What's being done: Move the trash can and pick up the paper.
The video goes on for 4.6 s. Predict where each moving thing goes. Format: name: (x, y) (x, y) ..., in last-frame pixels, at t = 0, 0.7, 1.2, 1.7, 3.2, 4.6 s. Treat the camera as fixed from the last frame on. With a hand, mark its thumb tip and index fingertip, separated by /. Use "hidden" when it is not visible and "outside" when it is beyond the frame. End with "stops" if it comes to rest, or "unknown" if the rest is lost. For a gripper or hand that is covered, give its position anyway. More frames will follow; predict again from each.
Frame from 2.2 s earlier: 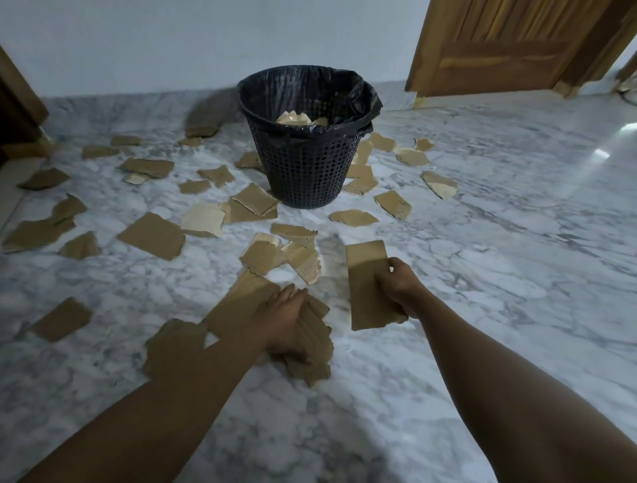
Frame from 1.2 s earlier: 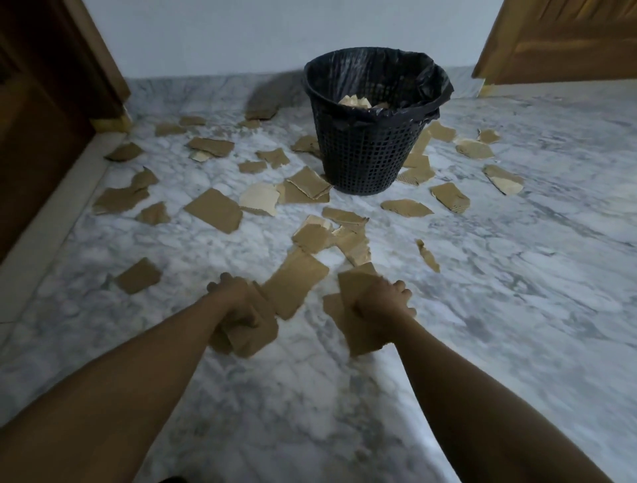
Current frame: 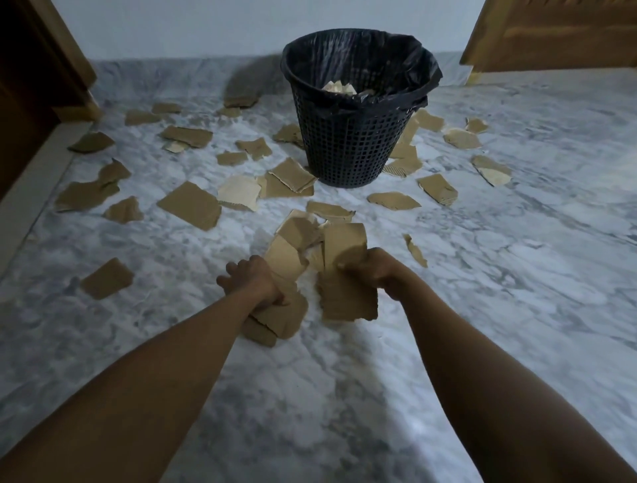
bunch of cardboard scraps with rectangular top piece: (346, 273) (379, 263) (348, 254) (326, 277) (316, 237) (246, 203)
bunch of large torn cardboard scraps: (275, 311) (311, 228) (302, 244) (272, 282) (145, 283) (208, 231)
left hand: (288, 299)/(254, 267) (325, 222)/(297, 211) (307, 242)/(271, 212) (284, 280)/(256, 263) (156, 264)/(114, 246) (213, 211)/(190, 187)
right hand: (341, 264)/(345, 264) (382, 259)/(381, 255) (347, 243)/(353, 252) (328, 265)/(329, 274) (305, 233)/(326, 209) (241, 199)/(251, 189)

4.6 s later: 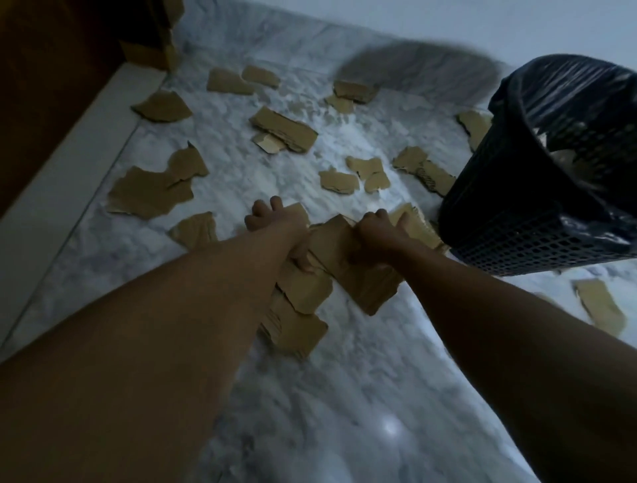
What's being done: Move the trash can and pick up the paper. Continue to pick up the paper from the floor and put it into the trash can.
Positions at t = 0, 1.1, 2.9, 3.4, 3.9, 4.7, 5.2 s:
black mesh trash can with liner: (552, 174) (552, 174) outside (95, 31) (69, 95) (67, 90) (67, 90)
bunch of cardboard scraps with rectangular top piece: (353, 261) outside hidden hidden hidden hidden hidden
bunch of large torn cardboard scraps: (297, 289) outside hidden hidden hidden hidden hidden
bunch of crumpled cardboard scraps: (195, 231) (195, 231) (195, 231) (195, 231) (195, 231) (237, 257) (243, 252)
left hand: (312, 267)/(283, 216) outside unknown
right hand: (351, 258)/(362, 242) outside (314, 33)/(312, 17) (201, 106)/(191, 92) (159, 19)/(158, 43) (247, 278)/(239, 244) (237, 269)/(244, 251)

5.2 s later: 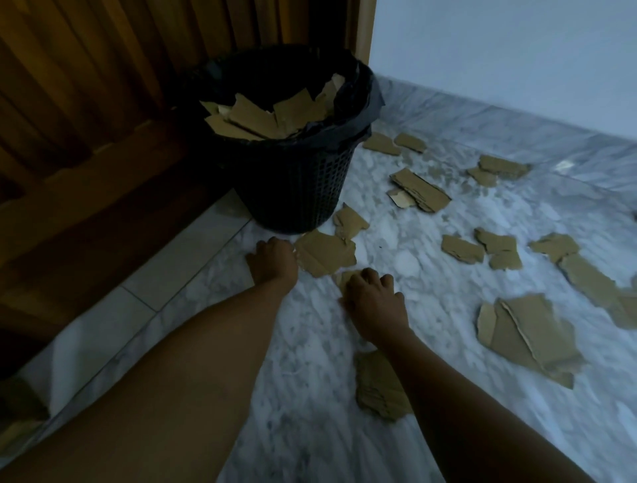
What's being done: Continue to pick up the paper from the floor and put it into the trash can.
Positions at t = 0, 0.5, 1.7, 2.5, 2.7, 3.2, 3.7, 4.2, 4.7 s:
bunch of jagged cardboard scraps: (323, 253) (325, 255) (326, 259) (355, 282) (405, 251) (408, 404) (404, 401) (471, 332) (534, 407)
bunch of crumpled cardboard scraps: (350, 285) (380, 294) (355, 228) (390, 277) (442, 258) (534, 335) (468, 341) (593, 332) outside
left hand: (283, 253)/(286, 261) (287, 254)/(290, 252) (321, 259)/(274, 226) (357, 282)/(320, 272) (398, 253)/(384, 247) (417, 383)/(396, 353) (404, 387)/(393, 357) (481, 331)/(445, 318) (550, 409)/(530, 375)
right hand: (342, 297)/(351, 284) (371, 305)/(378, 294) (359, 224)/(368, 231) (387, 263)/(399, 261) (448, 247)/(443, 249) (506, 300)/(518, 319) (469, 307)/(475, 316) (582, 316)/(583, 318) outside

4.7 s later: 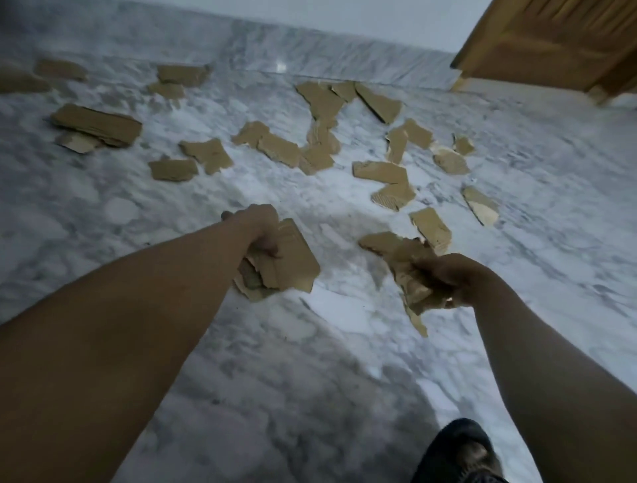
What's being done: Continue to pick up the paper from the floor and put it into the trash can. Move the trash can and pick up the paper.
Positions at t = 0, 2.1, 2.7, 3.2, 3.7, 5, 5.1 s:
bunch of jagged cardboard scraps: (279, 261) (380, 275) (282, 234) (176, 242) hidden hidden hidden
bunch of crumpled cardboard scraps: (418, 274) (421, 245) (364, 256) (257, 264) outside hidden hidden
left hand: (283, 255)/(263, 241) (383, 260)/(364, 244) (283, 221)/(270, 224) (167, 221)/(144, 222) unknown
right hand: (412, 261)/(416, 278) (418, 247)/(422, 243) (355, 258)/(360, 250) (246, 254)/(264, 246) outside outside outside

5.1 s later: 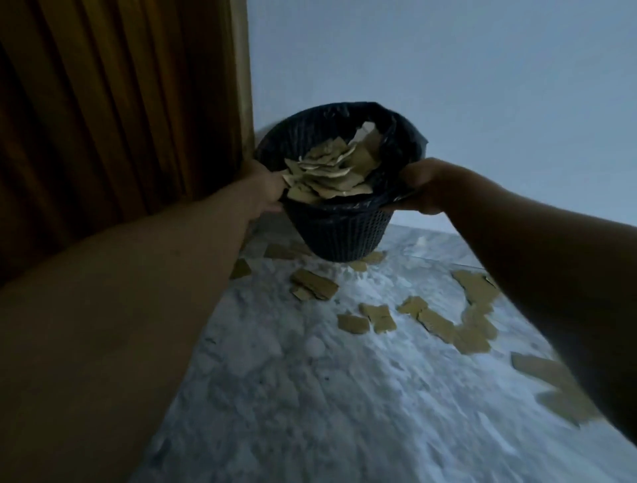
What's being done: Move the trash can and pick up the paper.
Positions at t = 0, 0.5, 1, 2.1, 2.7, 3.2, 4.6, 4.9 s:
black mesh trash can with liner: (340, 179) (445, 208) (438, 231) (442, 250) (466, 252) stops
bunch of small brown cardboard scraps: (240, 269) (240, 269) (240, 269) (240, 269) (240, 269) (241, 272) (298, 285) (299, 286)
bunch of cardboard scraps with long strip: (316, 284) (316, 284) (316, 284) (316, 284) (316, 284) (312, 273) (349, 305) (357, 317)
left hand: (282, 182)/(266, 174) (404, 235)/(389, 225) (420, 224)/(410, 232) (386, 224)/(381, 230) (298, 263)/(296, 261) (248, 274)/(243, 265) (294, 286)/(290, 275) (294, 287)/(289, 277)
right hand: (393, 183)/(381, 182) (511, 241)/(512, 226) (517, 236)/(516, 227) (479, 224)/(486, 229) (317, 259)/(320, 254) (312, 276)/(317, 272) (357, 312)/(365, 303) (367, 324)/(363, 314)

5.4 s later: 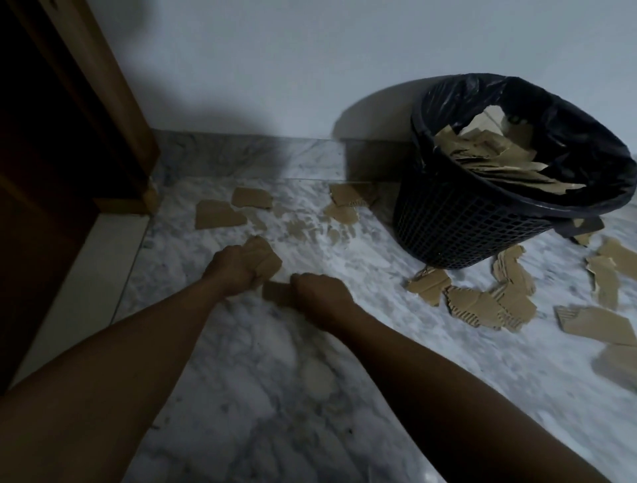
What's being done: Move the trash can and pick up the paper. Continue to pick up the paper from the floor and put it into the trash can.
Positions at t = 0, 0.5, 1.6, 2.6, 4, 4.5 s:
bunch of small brown cardboard scraps: (258, 261) (249, 231) (255, 249) (276, 224) (525, 40) hidden
bunch of cardboard scraps with long strip: (283, 293) (324, 233) (296, 263) (339, 231) (571, 57) hidden
left hand: (255, 268)/(244, 259) (245, 241)/(239, 211) (249, 254)/(244, 214) (276, 238)/(268, 202) (526, 71)/(479, 34) (414, 289)/(406, 279)
right hand: (294, 294)/(296, 282) (337, 244)/(333, 222) (309, 274)/(300, 247) (309, 235)/(345, 206) (581, 42)/(635, 21) (534, 270)/(527, 270)

